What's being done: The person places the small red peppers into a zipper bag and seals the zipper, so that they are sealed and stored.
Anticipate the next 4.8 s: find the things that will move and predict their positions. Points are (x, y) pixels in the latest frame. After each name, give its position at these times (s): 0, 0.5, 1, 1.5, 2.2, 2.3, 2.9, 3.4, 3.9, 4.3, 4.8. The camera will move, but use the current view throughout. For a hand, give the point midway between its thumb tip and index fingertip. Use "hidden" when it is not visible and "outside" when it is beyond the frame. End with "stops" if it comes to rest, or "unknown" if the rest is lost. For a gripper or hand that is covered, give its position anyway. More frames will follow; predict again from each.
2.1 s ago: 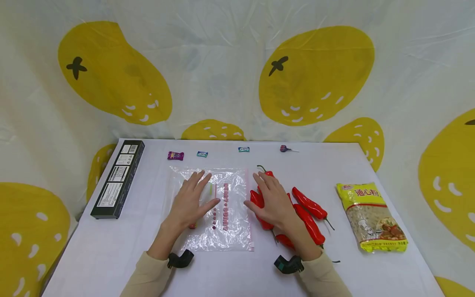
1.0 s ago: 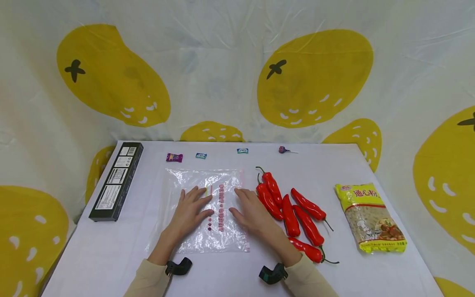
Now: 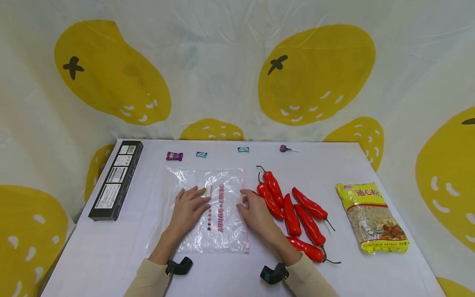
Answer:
red pepper: (310, 204) (310, 204) (310, 204) (310, 204) (310, 204) (310, 204) (310, 204) (308, 203) (306, 195) (270, 194) (228, 211)
left hand: (213, 203) (213, 203) (209, 200) (204, 194) stops
right hand: (242, 200) (245, 199) (248, 192) (244, 199) (250, 196) (258, 194) (308, 193) (325, 212) (323, 204) (290, 197) (247, 210)

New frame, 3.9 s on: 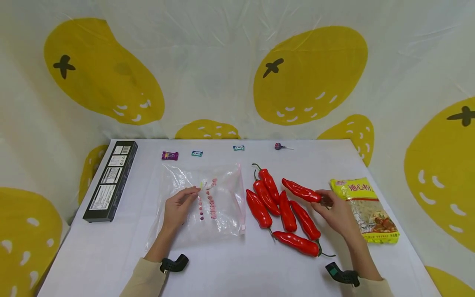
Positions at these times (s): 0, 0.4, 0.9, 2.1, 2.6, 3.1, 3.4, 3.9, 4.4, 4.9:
red pepper: (301, 191) (267, 191) (226, 208) (204, 230) stops
red pepper: (269, 185) (269, 185) (269, 185) (269, 185) (269, 185) (271, 188) (271, 188) (274, 183) (273, 174) (245, 190)
right hand: (318, 200) (286, 194) (244, 208) (230, 221) (244, 201) (266, 171) (266, 172) (273, 168) (281, 158) (261, 181)

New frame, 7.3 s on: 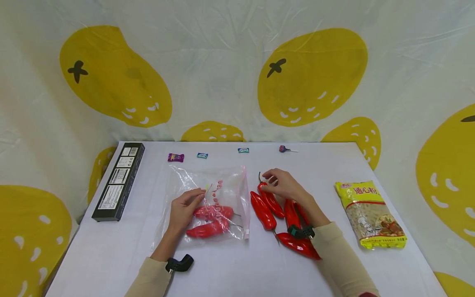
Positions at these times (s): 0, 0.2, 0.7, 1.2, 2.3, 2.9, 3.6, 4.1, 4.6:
red pepper: (272, 201) (272, 202) (272, 203) (274, 192) (235, 195) (219, 200) stops
right hand: (267, 184) (266, 185) (266, 188) (276, 175) (254, 186) (239, 196) (246, 193) (263, 198) (268, 216)

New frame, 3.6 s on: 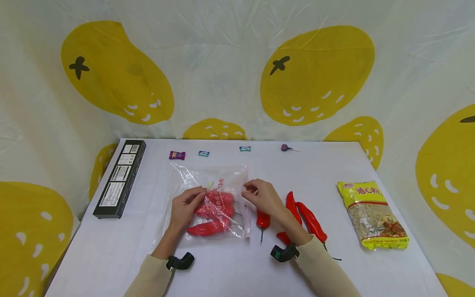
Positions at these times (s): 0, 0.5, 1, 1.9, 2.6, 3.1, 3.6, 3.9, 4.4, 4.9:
red pepper: (263, 218) (263, 218) (265, 208) (267, 192) (236, 187) (220, 186) stops
right hand: (247, 192) (265, 197) (269, 215) (279, 204) (250, 191) (242, 188) (262, 188) (283, 192) (311, 212) (323, 232)

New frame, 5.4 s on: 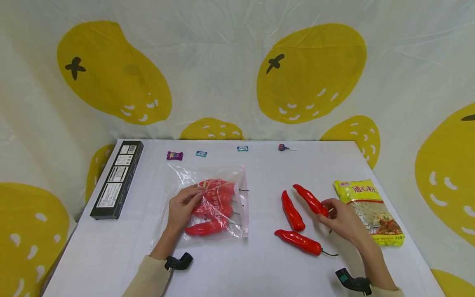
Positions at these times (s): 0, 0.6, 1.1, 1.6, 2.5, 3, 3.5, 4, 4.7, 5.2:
red pepper: (311, 201) (270, 190) (243, 183) (225, 176) (218, 175) stops
red pepper: (292, 211) (292, 211) (292, 211) (292, 211) (292, 211) (292, 211) (290, 212) (279, 204) (236, 208) (219, 212)
right hand: (324, 212) (285, 198) (258, 189) (245, 181) (262, 185) (296, 201) (302, 220) (293, 213) (250, 210) (241, 211)

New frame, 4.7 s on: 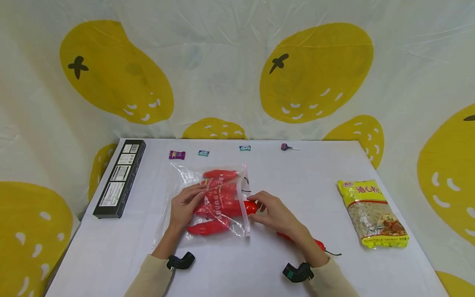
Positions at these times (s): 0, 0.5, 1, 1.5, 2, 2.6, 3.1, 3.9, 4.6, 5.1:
red pepper: (239, 208) (221, 212) (217, 213) stops
red pepper: (316, 245) (316, 245) (316, 245) (316, 245) (301, 240) (290, 216) (255, 194) (222, 198) (217, 196) (217, 196)
left hand: (207, 191) (206, 191) (207, 191) (207, 192) (206, 191) (207, 192) (207, 191) (207, 191) (247, 224) (252, 238)
right hand: (253, 210) (243, 211) (250, 209) (292, 218) (316, 243) (308, 222) (271, 199) (243, 198) (256, 174) (258, 175)

